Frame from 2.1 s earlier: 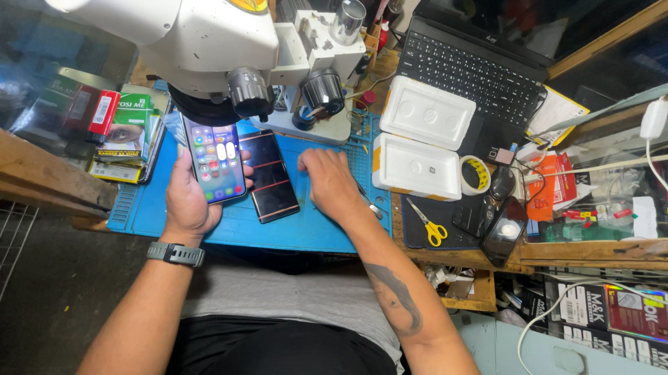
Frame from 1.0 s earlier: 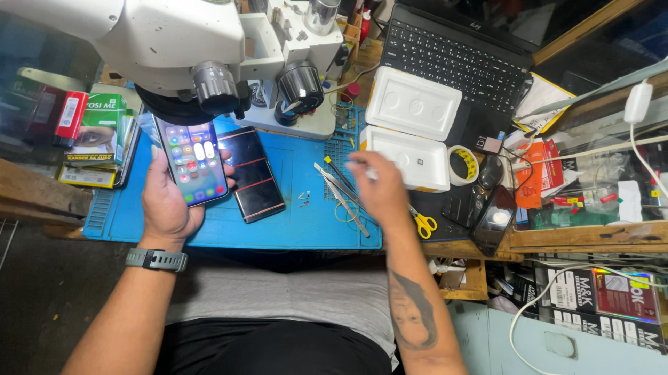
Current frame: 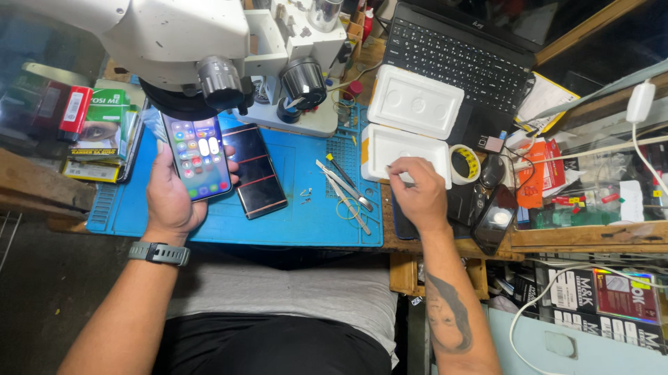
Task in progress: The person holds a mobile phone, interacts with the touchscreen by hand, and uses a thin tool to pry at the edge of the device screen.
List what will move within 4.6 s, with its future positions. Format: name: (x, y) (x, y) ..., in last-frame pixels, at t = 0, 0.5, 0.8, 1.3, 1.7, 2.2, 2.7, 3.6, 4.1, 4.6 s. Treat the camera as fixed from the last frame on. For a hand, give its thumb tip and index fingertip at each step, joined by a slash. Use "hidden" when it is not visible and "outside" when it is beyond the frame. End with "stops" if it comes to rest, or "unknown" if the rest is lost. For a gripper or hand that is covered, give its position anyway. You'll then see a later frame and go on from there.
smartphone with lit screen: (198, 154) (198, 158) (197, 157) (197, 157) (196, 157) (194, 156) (190, 151) stops
black phone screen panel with red stripes: (256, 171) (256, 171) (256, 171) (256, 171) (256, 171) (256, 171) (256, 171) (279, 181) (423, 156) (415, 155)
small square metal component: (389, 168) (316, 164) (313, 165) (325, 122) hidden hidden hidden hidden hidden hidden
right hand: (392, 172)/(393, 168) (320, 176)/(322, 171) (313, 177)/(316, 173) (327, 127)/(326, 121) (314, 104)/(313, 100) (338, 112)/(333, 102) (300, 200)/(316, 172) (295, 188)/(295, 185) (440, 160)/(438, 147) (430, 156)/(423, 140)

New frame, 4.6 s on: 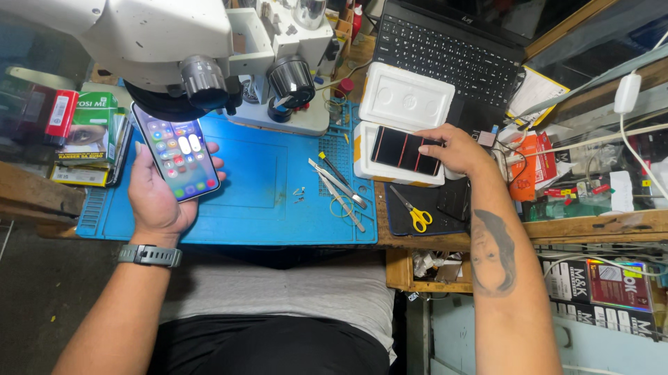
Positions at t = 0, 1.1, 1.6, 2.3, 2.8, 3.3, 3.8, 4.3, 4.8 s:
right hand: (423, 152)/(416, 136) (367, 149)/(402, 130) (368, 150)/(385, 127) (360, 181)/(371, 150) (309, 209)/(302, 190) (303, 206)/(287, 192) (306, 206)/(283, 195) (307, 207)/(298, 194) (299, 207)/(300, 202)

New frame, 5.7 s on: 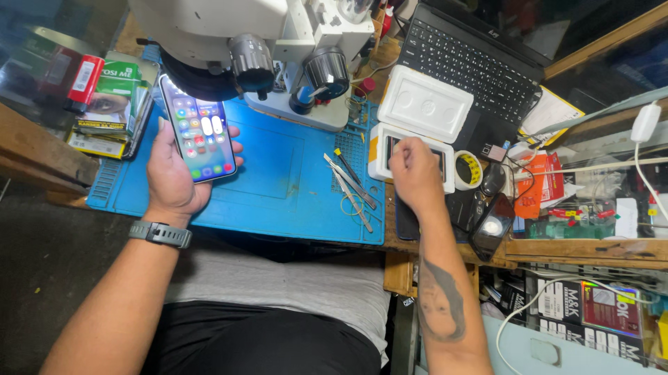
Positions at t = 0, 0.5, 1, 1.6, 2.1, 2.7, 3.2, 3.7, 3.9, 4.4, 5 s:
thin yellow rubber band: (351, 205) (351, 205) (351, 205) (351, 205) (351, 205) (351, 205) (351, 205) (346, 207) (341, 200) (366, 87) (369, 46)
right hand: (393, 154)/(395, 153) (392, 149)/(393, 153) (390, 149)/(391, 154) (316, 197)/(318, 193) (379, 165)/(381, 163) (390, 153)/(389, 153) (389, 151)/(390, 143) (347, 209)/(345, 198) (345, 196)/(348, 191) (382, 93)/(390, 77) (377, 29)/(377, 27)

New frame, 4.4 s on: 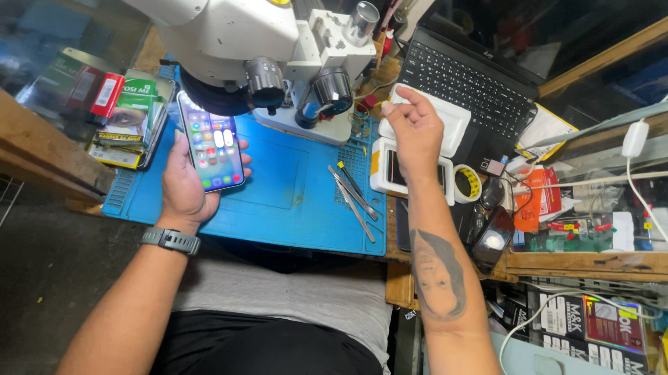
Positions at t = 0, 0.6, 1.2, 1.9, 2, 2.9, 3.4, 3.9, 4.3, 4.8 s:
smartphone with lit screen: (212, 143) (212, 146) (212, 145) (218, 146) (218, 146) (221, 147) (270, 176) (296, 177) stops
thin yellow rubber band: (372, 104) (375, 66) hidden hidden hidden hidden hidden hidden hidden hidden
silver metal tweezers: (353, 203) (353, 203) (353, 203) (350, 195) (351, 198) (355, 193) (359, 193) (366, 196) (392, 182) (392, 182)
thin black tool with yellow tip: (354, 185) (354, 185) (354, 185) (349, 196) (366, 184) (377, 174) stops
left hand: (178, 131)/(226, 127) (178, 133)/(225, 128) (176, 130)/(226, 126) (185, 132)/(232, 128) (185, 132)/(231, 128) (191, 135)/(237, 131) (246, 162)/(282, 164) (271, 165)/(306, 167) (265, 160)/(303, 165) (282, 178)/(303, 162)
right hand: (387, 110)/(395, 95) (382, 52)/(383, 49) (410, 104)/(382, 86) (355, 208)/(364, 180) (359, 206)/(366, 182) (345, 198)/(356, 185) (347, 199)/(356, 187) (347, 200)/(365, 183) (309, 220)/(337, 179) (301, 227)/(315, 187)

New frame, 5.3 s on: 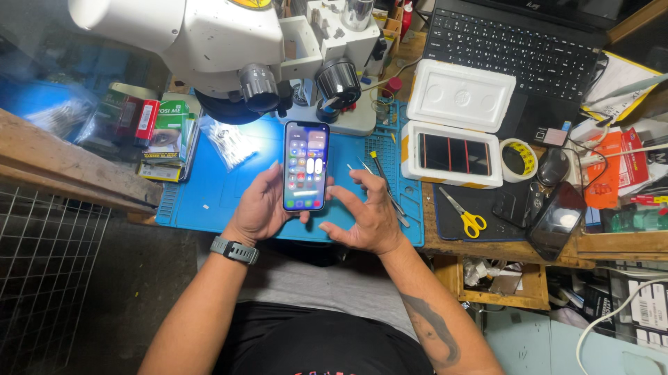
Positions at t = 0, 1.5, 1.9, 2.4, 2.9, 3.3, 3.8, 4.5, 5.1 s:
smartphone with lit screen: (305, 167) (334, 207) (337, 210) (329, 199) (329, 204) (328, 204) (329, 204) (337, 197) (337, 193)
left hand: (277, 162)/(315, 164) (331, 225)/(329, 169) (337, 221)/(333, 172) (333, 207)/(322, 161) (328, 206)/(326, 168) (329, 206)/(327, 169) (332, 207)/(327, 169) (328, 205)/(328, 168) (323, 199)/(315, 175)
right hand: (320, 228)/(330, 192) (358, 226)/(372, 175) (356, 236)/(371, 182) (323, 245)/(351, 187) (318, 215)/(336, 194) (319, 214)/(334, 195) (320, 213)/(333, 197) (357, 216)/(366, 201) (370, 205)/(375, 191)

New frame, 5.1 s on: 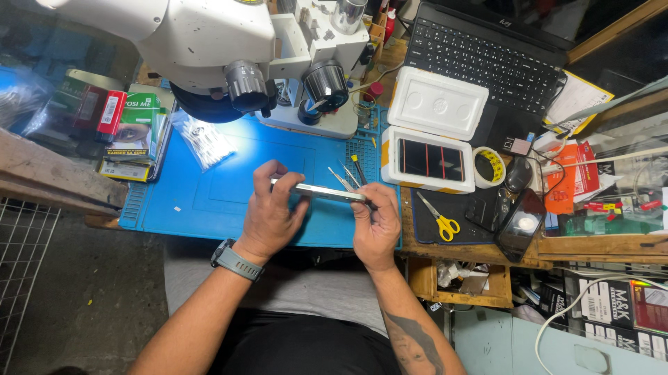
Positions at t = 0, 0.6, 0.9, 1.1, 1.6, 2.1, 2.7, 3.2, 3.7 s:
left hand: (306, 199)/(299, 174) (315, 199)/(302, 177) (309, 197)/(299, 181) (304, 196)/(298, 182) (303, 196)/(297, 184) (300, 197)/(297, 186) (300, 201)/(297, 191) (301, 203)/(295, 192) (307, 202)/(286, 190)

